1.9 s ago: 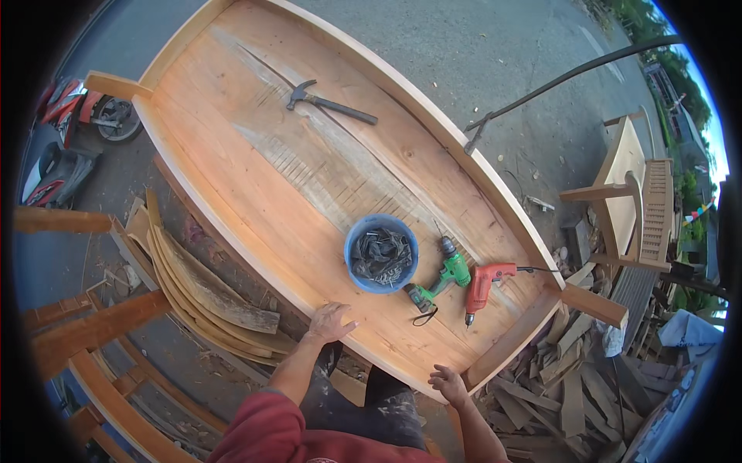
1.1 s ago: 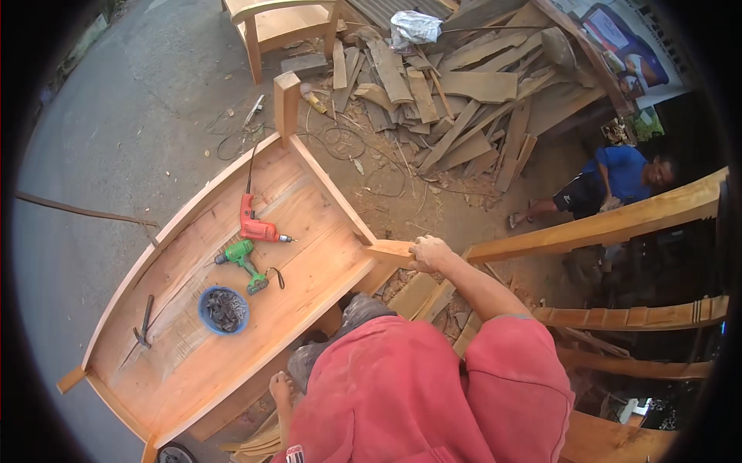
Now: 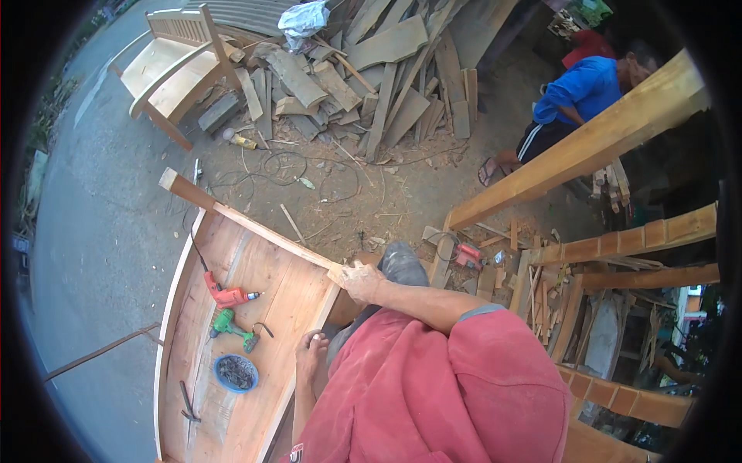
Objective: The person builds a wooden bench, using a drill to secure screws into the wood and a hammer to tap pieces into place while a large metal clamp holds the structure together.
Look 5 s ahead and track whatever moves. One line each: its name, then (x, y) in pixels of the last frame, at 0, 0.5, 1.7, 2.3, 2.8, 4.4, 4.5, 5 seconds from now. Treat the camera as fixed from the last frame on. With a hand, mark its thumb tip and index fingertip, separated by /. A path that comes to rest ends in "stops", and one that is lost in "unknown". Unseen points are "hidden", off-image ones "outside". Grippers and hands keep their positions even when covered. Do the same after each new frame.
left hand: (316, 337)/(317, 332) (335, 285)/(332, 292) (242, 244)/(243, 256) (138, 188)/(140, 205) (130, 184)/(137, 194) (122, 318)/(127, 311) (121, 310)/(126, 307) (122, 335)/(126, 329)
right hand: (354, 288)/(346, 275) (386, 232)/(376, 231) (311, 115)/(310, 116) (208, 120)/(209, 123) (157, 161)/(160, 164) (132, 392)/(135, 390) (133, 370)/(139, 370) (142, 397)/(147, 397)

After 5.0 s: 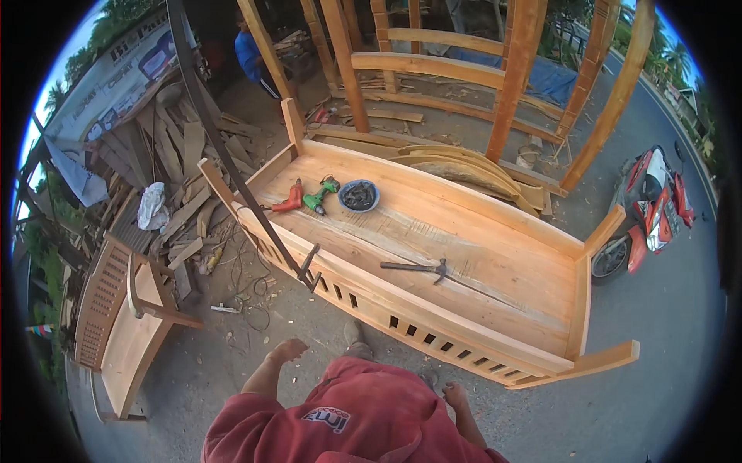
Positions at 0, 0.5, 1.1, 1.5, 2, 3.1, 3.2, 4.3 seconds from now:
red corded drill: (292, 199) (292, 199) (292, 199) (292, 199) (299, 193) (312, 161) (313, 158) (253, 155)
left hand: (314, 346)/(312, 346) (338, 376)/(339, 375) (368, 241)/(364, 246) (320, 217)/(313, 223) (305, 196)/(294, 196) (321, 169)/(305, 171) (326, 165)/(308, 167) (198, 175)/(202, 172)
right hand: (447, 389)/(449, 385) (458, 343)/(460, 337) (400, 307)/(408, 293) (400, 311)/(409, 301) (400, 311)/(408, 300) (401, 310)/(408, 298) (400, 311)/(407, 298) (264, 174)/(262, 158)

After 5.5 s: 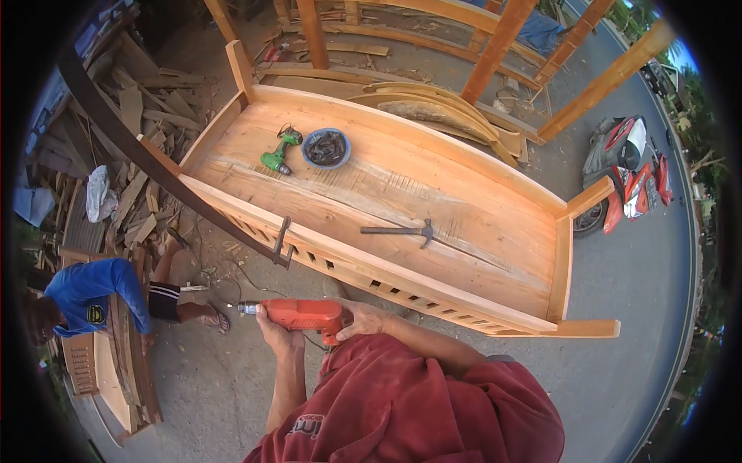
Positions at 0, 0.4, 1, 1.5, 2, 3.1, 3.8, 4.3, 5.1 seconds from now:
red corded drill: (305, 315) (405, 270) (400, 202) (402, 206) (385, 195) stops
small metal screw: hidden hidden hidden hidden hidden hidden hidden (325, 141) (302, 227)
left hand: (256, 307)/(269, 301) (358, 268)/(369, 269) (311, 233)/(306, 248) (314, 236)/(307, 248) (313, 240)/(307, 254) (317, 241)/(309, 252) (315, 238)/(310, 249) (315, 237)/(309, 248) (300, 233)/(305, 243)
right hand: (338, 336)/(324, 307) (420, 288)/(417, 271) (415, 205)/(408, 208) (415, 216)/(414, 222) (350, 157)/(352, 152) (328, 146)/(327, 143) (320, 149)/(322, 147) (331, 137)/(331, 138) (305, 233)/(304, 238)

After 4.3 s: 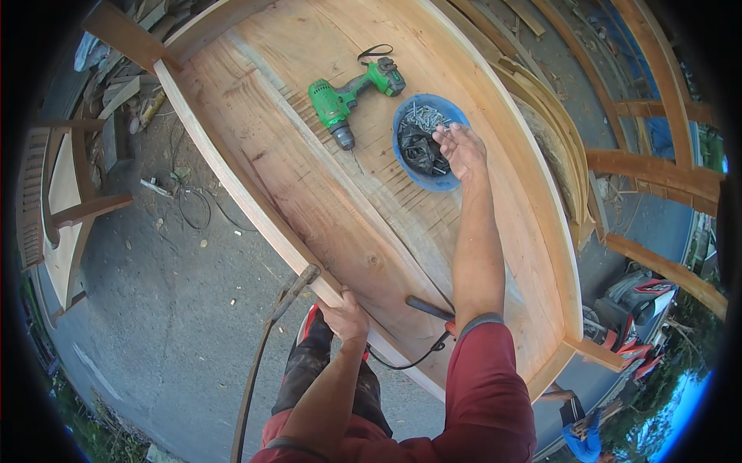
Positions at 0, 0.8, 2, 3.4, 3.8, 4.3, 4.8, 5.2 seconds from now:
red corded drill: (450, 329) (450, 329) (450, 329) (472, 276) (445, 275) (399, 277) stops
small metal screw: (441, 130) (330, 264) stops
left hand: (345, 287)/(325, 288) (324, 285)/(323, 280) (331, 285)/(320, 286) (323, 278)/(315, 282) (350, 275)/(318, 284) stops
right hand: (452, 125)/(449, 124) (329, 261)/(324, 265) (327, 267)/(325, 268) (472, 294)/(468, 287) (465, 294)/(464, 263) (426, 298)/(421, 264) stops

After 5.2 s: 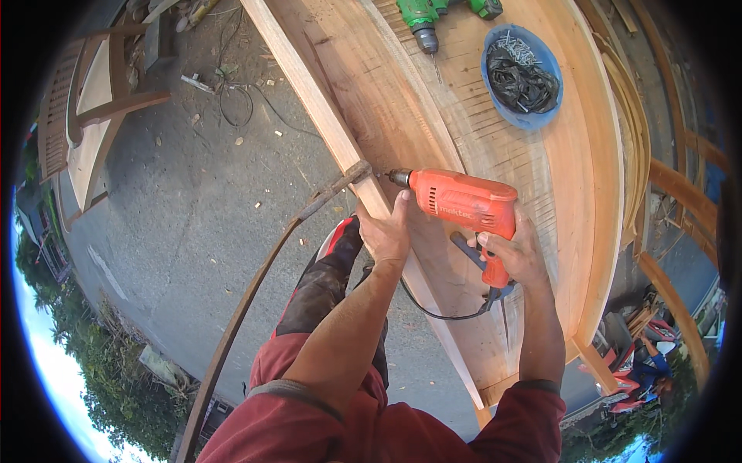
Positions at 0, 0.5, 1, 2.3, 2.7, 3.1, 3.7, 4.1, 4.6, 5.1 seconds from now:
red corded drill: (466, 203) (463, 201) (448, 198) (445, 191) (442, 179) (440, 190) (440, 189) (438, 185) stops
left hand: (406, 192)/(366, 196) (404, 192)/(367, 197) (395, 192)/(368, 195) (397, 193)/(367, 194) (396, 193)/(369, 194) (395, 196)/(366, 195) (399, 197)/(367, 195) (393, 196)/(365, 195) (400, 199)/(367, 196) (400, 212)/(368, 198)
right hand: (487, 237)/(488, 199) (484, 235)/(486, 198) (474, 233)/(481, 181) (475, 227)/(479, 170) (462, 218)/(468, 163) (459, 231)/(459, 177) (455, 225)/(457, 182) (455, 223)/(450, 179) (458, 216)/(444, 170) (458, 213)/(442, 164)

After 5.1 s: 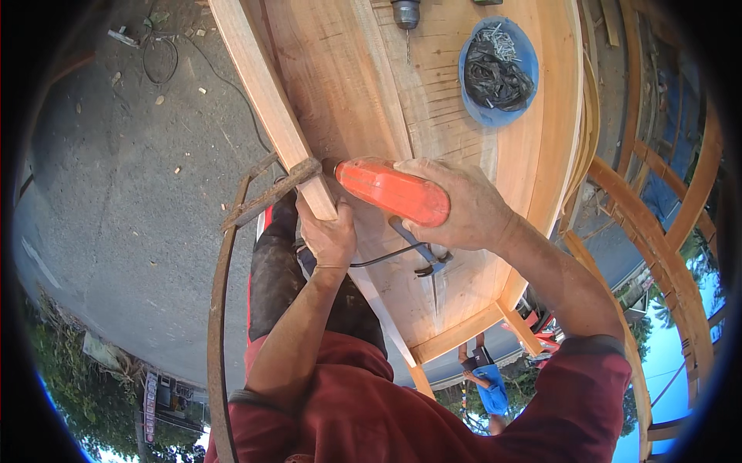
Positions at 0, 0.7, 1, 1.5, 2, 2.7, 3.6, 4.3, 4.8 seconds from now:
red corded drill: (393, 191) (387, 182) (391, 178) (390, 182) (393, 185) (387, 180) (384, 180) (385, 169) (485, 203)
left hand: (340, 200)/(305, 183) (338, 199)/(302, 182) (339, 200)/(303, 182) (344, 203)/(311, 180) (346, 202)/(312, 181) (338, 200)/(307, 182) (337, 207)/(305, 189) (335, 198)/(299, 178) (328, 185)/(290, 170)
right hand: (413, 222)/(400, 166) (408, 214)/(394, 160) (410, 212)/(395, 158) (414, 212)/(390, 156) (418, 209)/(396, 155) (417, 210)/(390, 159) (412, 206)/(389, 170) (413, 196)/(391, 155) (496, 221)/(486, 198)

